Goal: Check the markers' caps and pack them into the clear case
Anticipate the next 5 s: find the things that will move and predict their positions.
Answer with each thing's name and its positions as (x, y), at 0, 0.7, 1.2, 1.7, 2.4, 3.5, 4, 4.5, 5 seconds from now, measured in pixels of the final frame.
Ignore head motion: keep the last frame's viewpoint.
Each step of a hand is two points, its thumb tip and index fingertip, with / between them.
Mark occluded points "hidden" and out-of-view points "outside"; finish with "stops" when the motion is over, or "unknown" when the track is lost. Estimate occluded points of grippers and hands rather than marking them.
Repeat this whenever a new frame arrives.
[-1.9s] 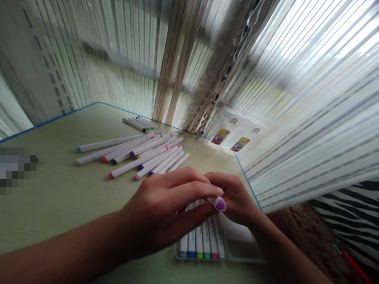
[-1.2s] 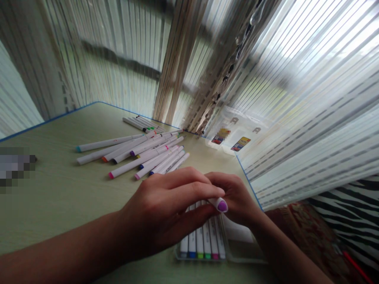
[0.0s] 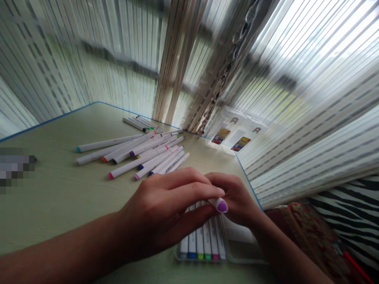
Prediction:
white marker with purple band: (216, 202) (210, 194) (199, 180) (198, 164) (217, 175) (209, 197) (211, 194) (220, 175) (211, 167)
left hand: (215, 208)/(229, 200) (210, 202)/(224, 191) (202, 184)/(207, 171) (183, 144)/(180, 144) (191, 184)/(195, 180) (196, 187)/(203, 184) (196, 185)/(201, 184) (196, 184)/(199, 182) (191, 167)/(192, 165)
right hand: (199, 195)/(193, 188) (198, 196)/(194, 191) (196, 192)/(194, 189) (209, 177)/(202, 184) (223, 180)/(224, 168) (219, 210)/(215, 198) (219, 205)/(217, 193) (231, 177)/(229, 173) (223, 171)/(223, 169)

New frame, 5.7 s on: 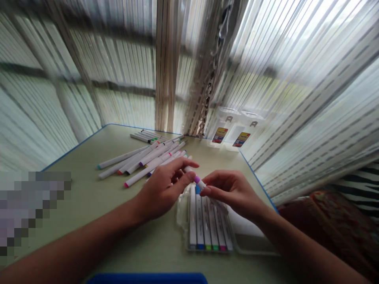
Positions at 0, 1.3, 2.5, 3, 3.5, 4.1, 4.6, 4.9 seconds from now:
white marker with purple band: (200, 183) (243, 208) (230, 208) (230, 210) (230, 211) (229, 213) (231, 213) (235, 221)
left hand: (197, 173)/(198, 167) (273, 280)/(269, 275) (261, 261)/(260, 254) (257, 250)/(257, 244) (258, 255)/(254, 249) (259, 262)/(253, 256) (264, 270)/(255, 269) (248, 243)/(241, 236)
right hand: (202, 193)/(200, 187) (243, 188)/(237, 177) (228, 199)/(226, 191) (230, 205)/(226, 190) (231, 206)/(228, 193) (232, 207)/(226, 191) (236, 191)/(231, 185) (216, 167)/(215, 170)

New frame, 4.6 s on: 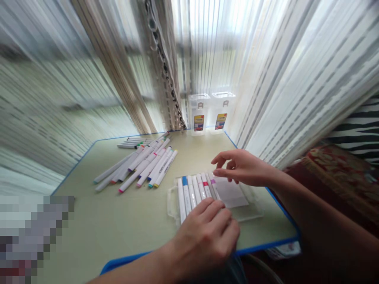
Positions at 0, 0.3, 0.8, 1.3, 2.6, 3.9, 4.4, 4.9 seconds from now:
white marker with black band: (127, 147) (127, 147) (127, 147) (117, 145) (171, 155) (185, 144) (184, 148) (183, 144)
left hand: (237, 230)/(232, 231) (216, 214)/(214, 210) (132, 149)/(133, 142) (128, 149)/(128, 142) (167, 145)/(172, 145) (175, 154)/(178, 148) (171, 153)/(175, 154) (175, 157)/(175, 147)
right hand: (212, 173)/(211, 168) (187, 158)/(191, 160) (185, 145)/(188, 150) (188, 146)/(190, 151) (170, 162)/(181, 167) (192, 138)/(194, 135) stops

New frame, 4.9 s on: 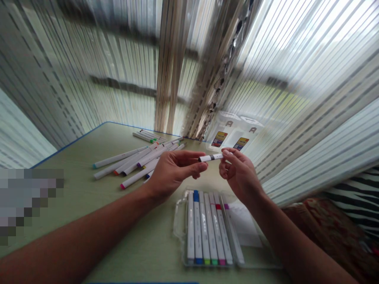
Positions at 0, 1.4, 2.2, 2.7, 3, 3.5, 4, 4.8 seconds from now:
left hand: (209, 168)/(207, 157) (202, 157)/(204, 157) (202, 161)/(200, 161) (203, 162)/(200, 161) (203, 162)/(202, 161) (203, 161)/(200, 163) (204, 163)/(205, 158) (197, 157)/(207, 157)

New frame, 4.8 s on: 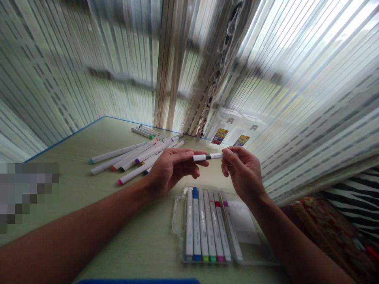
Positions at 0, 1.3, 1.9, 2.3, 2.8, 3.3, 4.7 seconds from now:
white marker with black band: (216, 156) (213, 156) (207, 167) (206, 173) (204, 175) (198, 167) (196, 157)
left hand: (197, 153)/(207, 154) (199, 154)/(199, 152) (199, 166)/(198, 165) (198, 174)/(196, 174) (196, 175)/(195, 177) (189, 162)/(189, 163) (179, 149)/(183, 152)
right hand: (225, 151)/(224, 153) (218, 153)/(216, 158) (203, 169)/(202, 170) (198, 175)/(198, 176) (197, 179)/(196, 177) (204, 172)/(200, 171) (217, 160)/(210, 157)

